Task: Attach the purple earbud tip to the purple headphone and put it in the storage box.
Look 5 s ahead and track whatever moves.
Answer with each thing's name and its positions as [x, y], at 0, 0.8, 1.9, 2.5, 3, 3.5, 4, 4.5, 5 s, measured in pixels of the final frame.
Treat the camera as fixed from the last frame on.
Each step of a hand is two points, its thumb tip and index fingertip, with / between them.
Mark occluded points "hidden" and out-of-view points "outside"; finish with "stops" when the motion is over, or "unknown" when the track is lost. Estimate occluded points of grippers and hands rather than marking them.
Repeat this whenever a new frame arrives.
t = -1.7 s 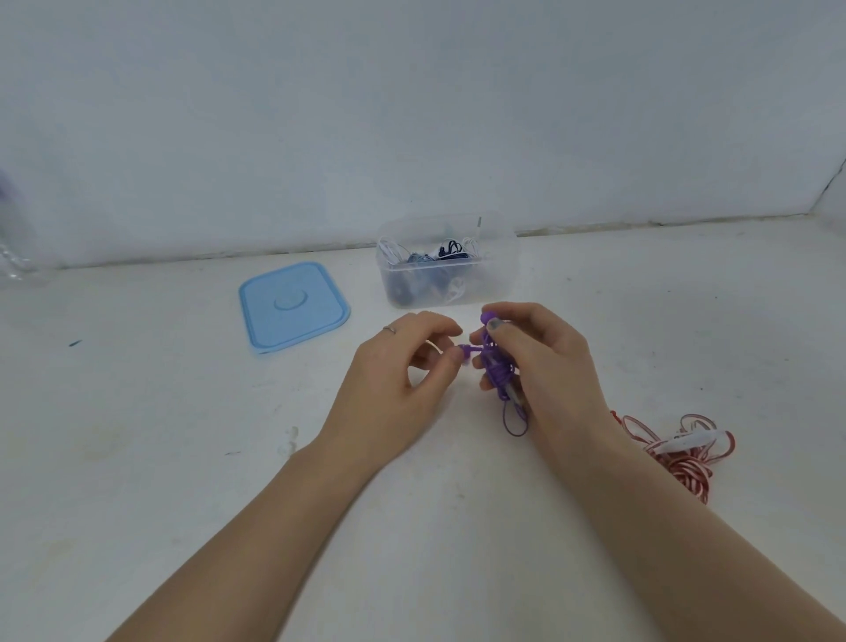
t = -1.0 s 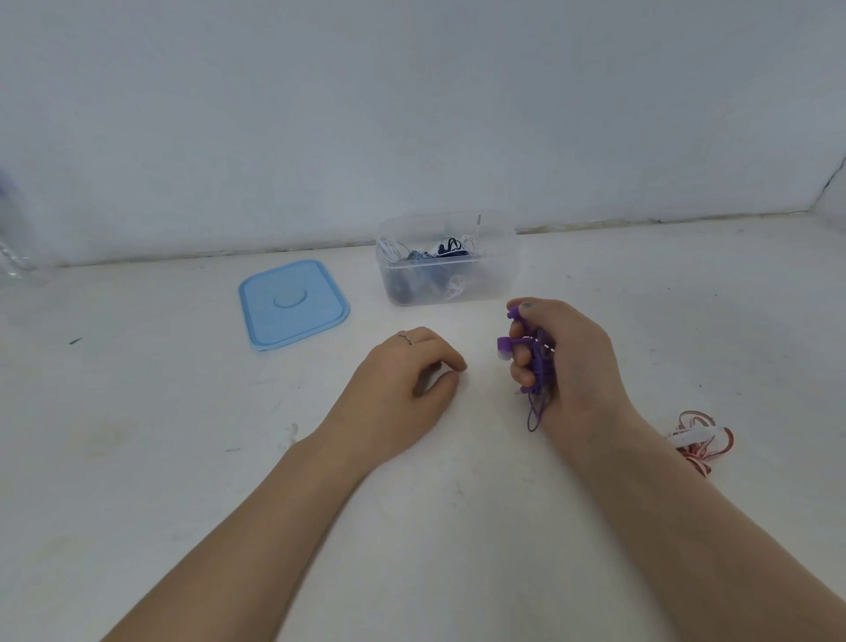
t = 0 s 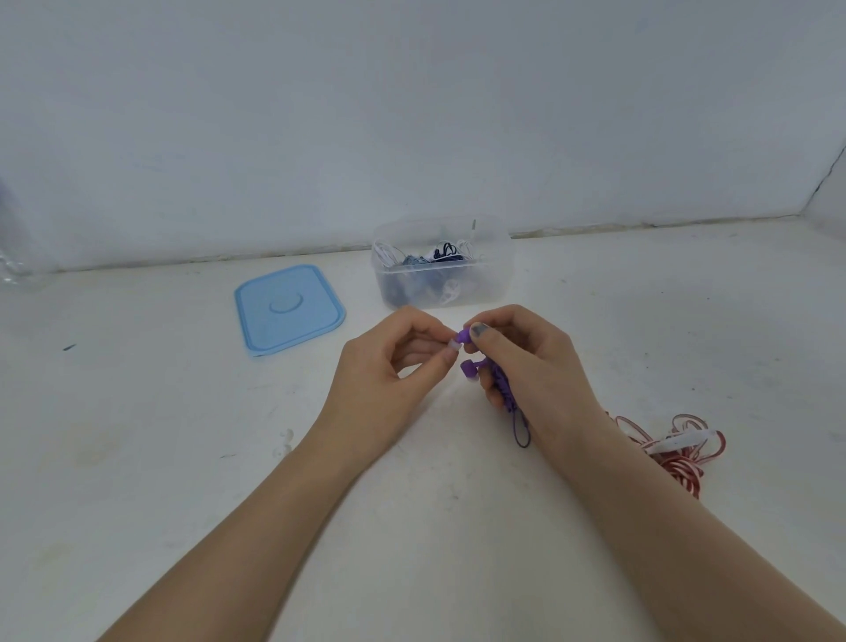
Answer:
purple earphones: [500, 379] [508, 383] [480, 404] [488, 408] [487, 406] [477, 397] [479, 392] [465, 390] [439, 230]
translucent purple earbud tip: [452, 344] [455, 348] hidden [450, 339] [451, 340] [435, 353] [432, 348] [430, 344] hidden
left hand: [452, 352]/[449, 344] [453, 355]/[458, 342] [438, 344]/[434, 337] [445, 344]/[450, 339] [444, 343]/[442, 344] [433, 358]/[419, 364] [430, 347]/[419, 360] [421, 321]/[426, 339] [412, 318]/[425, 322]
right hand: [479, 330]/[468, 338] [473, 334]/[471, 349] [444, 338]/[454, 369] [454, 335]/[459, 344] [451, 343]/[459, 352] [447, 352]/[444, 367] [450, 350]/[440, 361] [443, 355]/[431, 352] [421, 205]/[415, 206]

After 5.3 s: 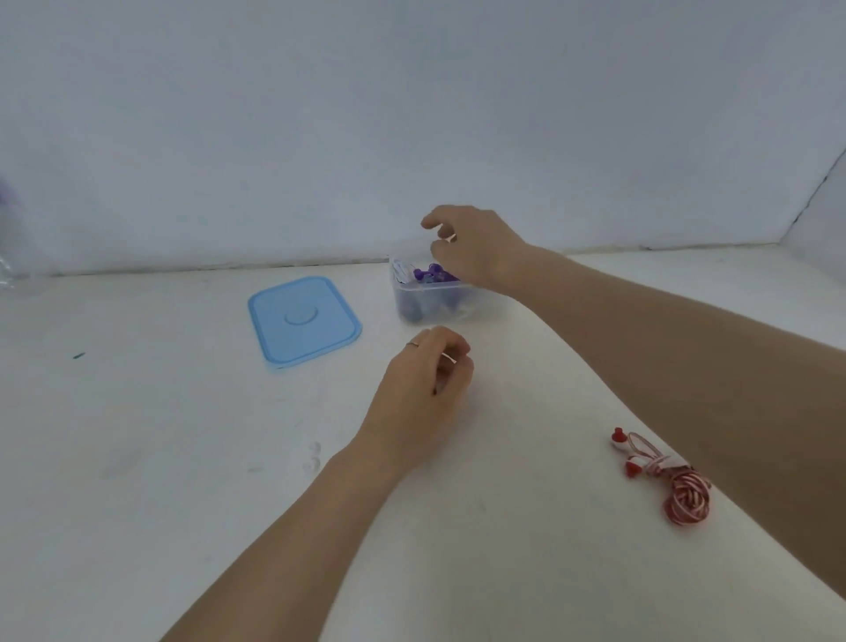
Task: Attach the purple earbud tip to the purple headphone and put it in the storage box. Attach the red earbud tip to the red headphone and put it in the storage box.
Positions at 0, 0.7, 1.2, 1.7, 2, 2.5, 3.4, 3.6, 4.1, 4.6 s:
red and white earphones: [673, 478] [697, 486] [538, 479] [483, 421] [485, 411] [487, 416] stops
left hand: [459, 357]/[467, 354] [359, 369]/[372, 369] [311, 455]/[323, 463] [450, 371]/[450, 369] [455, 356]/[454, 349] [469, 367]/[462, 362] [467, 372]/[464, 368] [465, 373]/[464, 368] [468, 373]/[473, 366] [467, 367]/[477, 363]
right hand: [442, 243]/[424, 225] [678, 473]/[706, 485] [510, 452]/[503, 436] [486, 388]/[470, 382] [485, 374]/[475, 371] [478, 370]/[471, 362] [489, 358]/[477, 354] [490, 358]/[480, 353] [485, 363]/[480, 361] [489, 361]/[477, 359]

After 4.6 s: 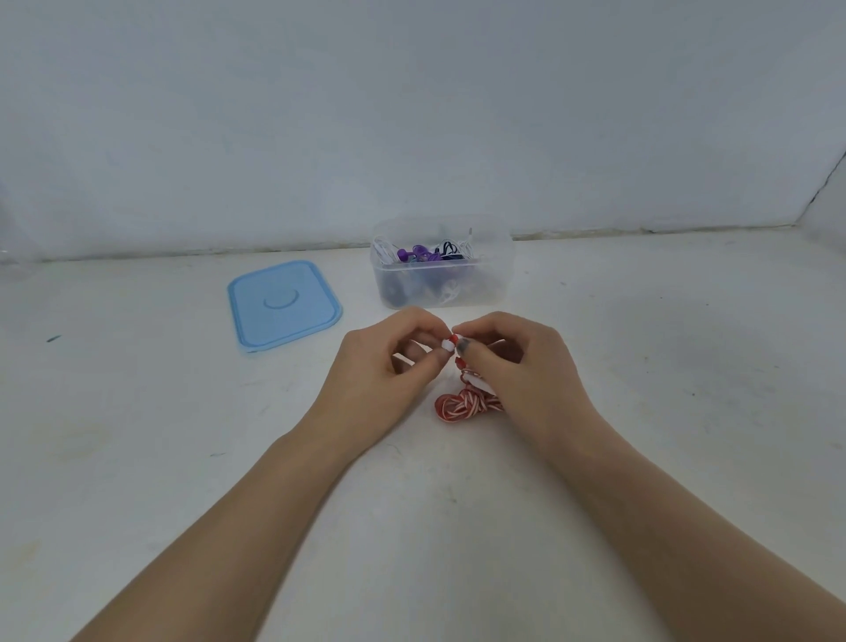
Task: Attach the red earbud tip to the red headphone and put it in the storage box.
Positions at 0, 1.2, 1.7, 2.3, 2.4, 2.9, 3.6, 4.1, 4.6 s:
left hand: [442, 347]/[451, 342] [443, 346]/[443, 348] [434, 360]/[439, 353] [440, 350]/[443, 340] [438, 352]/[443, 337] [444, 348]/[442, 340] [440, 349]/[445, 347] [435, 352]/[437, 353] [439, 342]/[444, 337]
right hand: [464, 340]/[451, 338] [461, 349]/[459, 347] [460, 352]/[457, 354] [461, 346]/[463, 349] [461, 346]/[464, 349] [465, 344]/[464, 347] [461, 350]/[459, 353] [459, 357]/[454, 359] [462, 352]/[455, 349]

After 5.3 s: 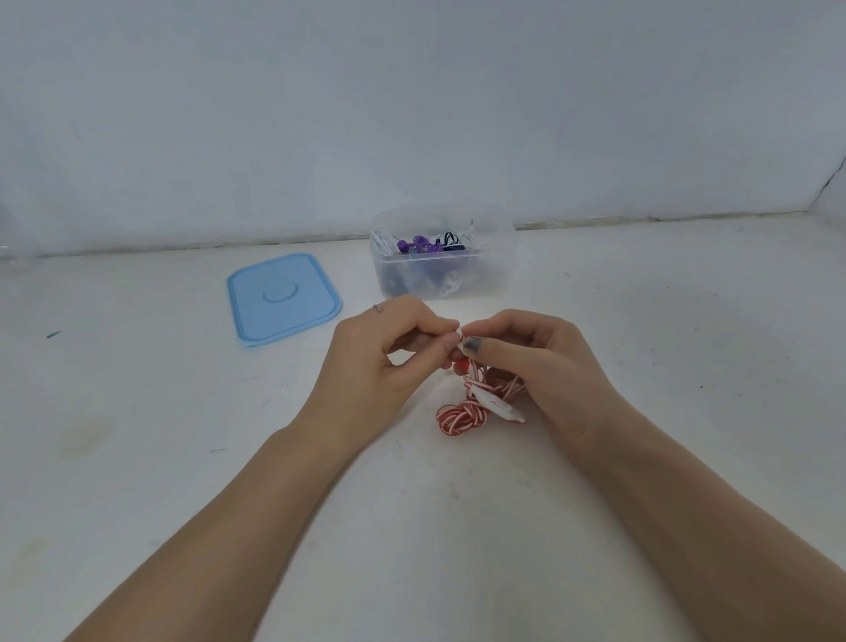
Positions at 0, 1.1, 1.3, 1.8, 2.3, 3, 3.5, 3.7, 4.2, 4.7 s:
right hand: [471, 347]/[461, 344] [473, 338]/[471, 330] [472, 339]/[470, 330] [472, 337]/[467, 344] [469, 340]/[467, 351] [466, 341]/[464, 343] [473, 344]/[459, 342] [472, 345]/[462, 347] [471, 343]/[460, 341] [479, 338]/[459, 334]

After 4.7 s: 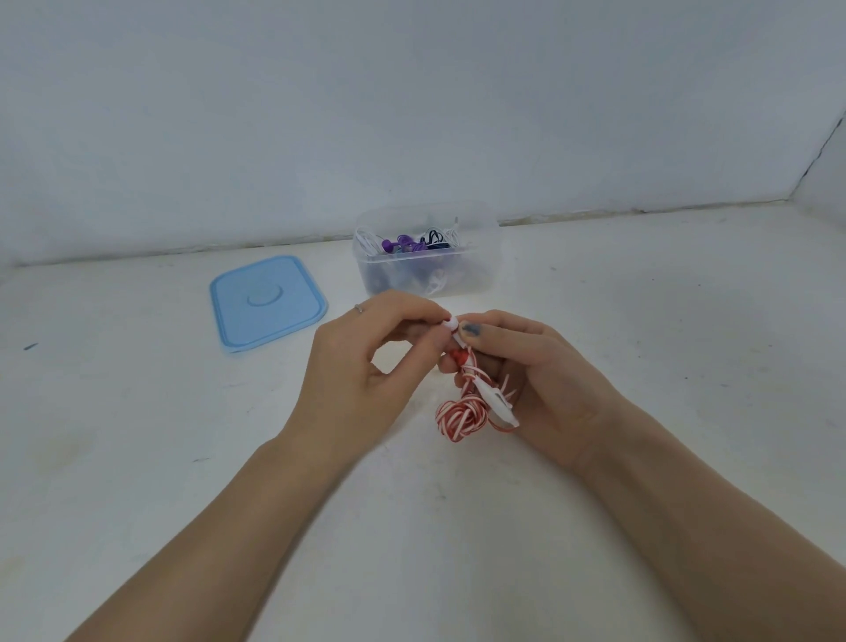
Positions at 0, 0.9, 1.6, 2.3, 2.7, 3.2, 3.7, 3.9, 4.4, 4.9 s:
red and white earphones: [473, 400] [482, 397] [481, 399] [461, 404] [493, 393] [500, 392] [510, 387] [505, 387] [449, 392] [445, 393]
white and red earbud tip: [448, 324] hidden hidden [434, 340] [439, 337] [445, 334] [452, 330] [445, 330] hidden hidden
left hand: [442, 322]/[444, 321] [438, 335]/[433, 334] [439, 333]/[432, 333] [432, 340]/[419, 346] [441, 330]/[433, 332] [443, 333]/[446, 325] [442, 340]/[455, 321] [449, 343]/[452, 329] [431, 331]/[433, 331] [421, 335]/[420, 340]
right hand: [462, 337]/[442, 333] [453, 332]/[448, 338] [457, 335]/[452, 343] [445, 340]/[443, 352] [458, 336]/[444, 349] [449, 341]/[444, 349] [461, 334]/[446, 338] [452, 334]/[443, 340] [449, 344]/[434, 329] [447, 352]/[439, 335]

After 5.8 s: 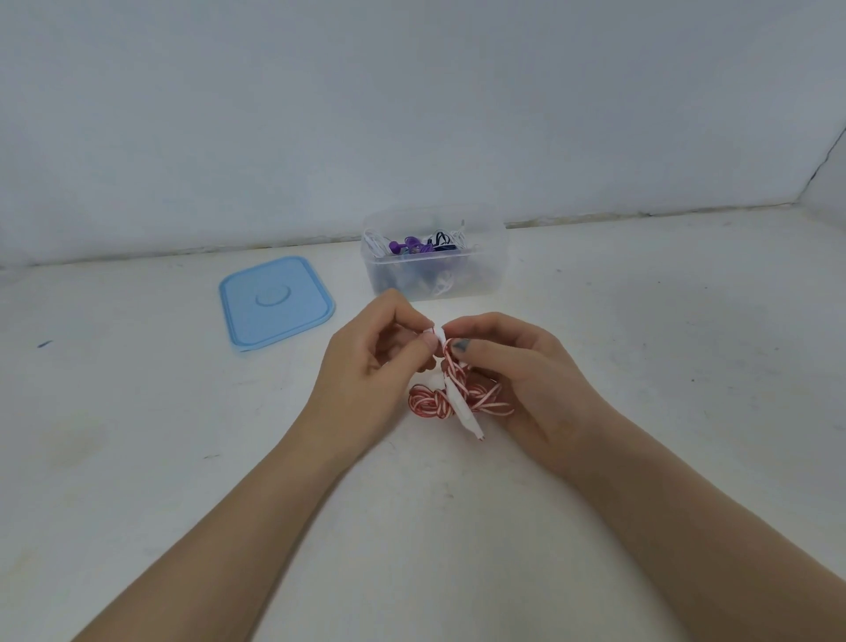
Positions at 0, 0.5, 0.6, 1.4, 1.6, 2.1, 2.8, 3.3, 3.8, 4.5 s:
red and white earphones: [453, 390] [433, 380] [434, 382] [447, 379] [453, 379] [487, 367] [542, 343] [526, 342] [487, 367] [482, 373]
white and red earbud tip: hidden hidden hidden hidden hidden hidden [475, 371] hidden hidden [447, 333]
left hand: [433, 334]/[430, 338] [408, 332]/[409, 327] [404, 334]/[405, 327] [441, 376]/[442, 337] [444, 373]/[434, 338] [419, 361]/[444, 332] [402, 344]/[442, 322] [464, 381]/[485, 367] [462, 370]/[472, 359] [444, 337]/[450, 327]
right hand: [456, 353]/[444, 334] [450, 362]/[438, 348] [443, 370]/[433, 352] [456, 336]/[461, 342] [459, 329]/[467, 339] [482, 309]/[483, 316] [516, 292]/[516, 297] [507, 295]/[501, 293] [479, 321]/[466, 312] [473, 326]/[471, 324]

